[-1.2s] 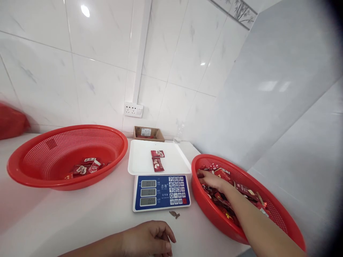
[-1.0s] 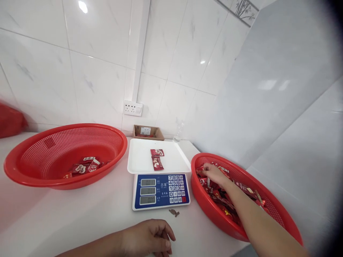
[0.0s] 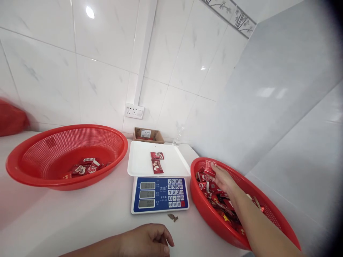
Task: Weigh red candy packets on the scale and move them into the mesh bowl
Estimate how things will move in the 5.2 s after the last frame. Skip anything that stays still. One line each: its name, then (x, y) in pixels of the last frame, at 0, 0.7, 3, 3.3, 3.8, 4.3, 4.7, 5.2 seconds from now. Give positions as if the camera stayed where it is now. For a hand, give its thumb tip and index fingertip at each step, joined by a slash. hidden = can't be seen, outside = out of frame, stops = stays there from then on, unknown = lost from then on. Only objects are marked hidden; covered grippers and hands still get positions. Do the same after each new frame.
dark red candy packet: (157, 167) (157, 167) (157, 167) (156, 162) (166, 152) (174, 168) (161, 164) (160, 157)
bright red candy packet: (210, 168) (193, 153) (165, 163) (166, 165) (169, 170) (169, 170) (156, 162) (155, 156)
left hand: (175, 256)/(172, 247) outside/(173, 250) outside/(174, 255) outside/(174, 255) outside/(172, 254) outside/(171, 254) outside/(172, 256) outside
right hand: (209, 164)/(209, 164) (192, 151)/(191, 150) (164, 156)/(167, 154) (157, 164)/(160, 163) (170, 150)/(171, 148) (174, 164)/(174, 159) (165, 162)/(160, 156) (163, 156)/(161, 150)

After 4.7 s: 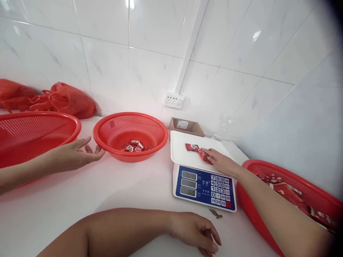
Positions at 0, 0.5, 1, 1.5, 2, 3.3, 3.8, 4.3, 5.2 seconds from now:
dark red candy packet: (207, 156) (204, 149) hidden hidden hidden (209, 151) stops
bright red candy packet: (202, 153) (200, 147) (200, 146) (200, 146) hidden (199, 146) stops
long red packet with white lettering: hidden hidden hidden hidden hidden hidden hidden (266, 179) (276, 187)
left hand: outside/(218, 248) outside/(219, 249) (219, 252)/(220, 249) (225, 256)/(221, 249) outside/(220, 250) (229, 254)/(221, 244) stops
right hand: (208, 155)/(202, 148) (206, 149)/(202, 142) (192, 151)/(188, 145) (196, 153)/(192, 146) (196, 152)/(191, 143) (278, 213)/(265, 206) unknown

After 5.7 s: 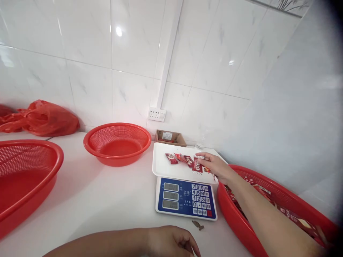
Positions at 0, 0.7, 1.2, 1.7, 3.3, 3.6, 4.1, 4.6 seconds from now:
long red packet with white lettering: (198, 165) (186, 170) stops
small orange-red packet with yellow print: (207, 169) (201, 170) (202, 175) stops
left hand: outside outside/(201, 256) outside/(201, 256) outside (196, 229)/(200, 223) (179, 167)/(180, 156) (161, 153)/(164, 146) unknown

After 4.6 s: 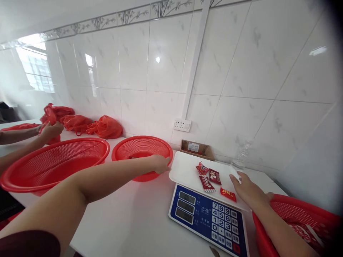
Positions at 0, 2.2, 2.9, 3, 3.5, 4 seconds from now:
small orange-red packet with yellow print: (228, 194) (226, 191) (170, 175) (164, 173) (134, 165) (134, 165)
right hand: (232, 173)/(237, 174) (229, 176)/(232, 169) (231, 175)/(233, 172) (231, 175)/(233, 172) (284, 192)/(281, 189) (270, 237)/(259, 218)

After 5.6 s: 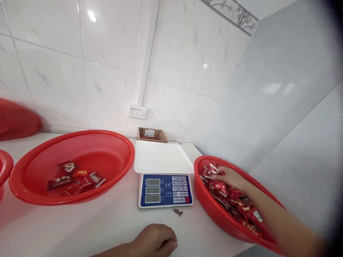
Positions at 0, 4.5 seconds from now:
right hand: (214, 175)/(218, 177) (212, 196)/(207, 183)

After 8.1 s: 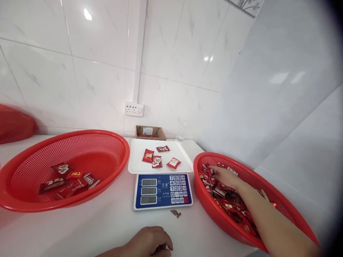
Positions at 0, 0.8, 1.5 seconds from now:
large red cartoon candy pouch: hidden (204, 165) (171, 217)
left hand: (168, 253)/(173, 253) (168, 239)/(170, 220) (158, 217)/(166, 219)

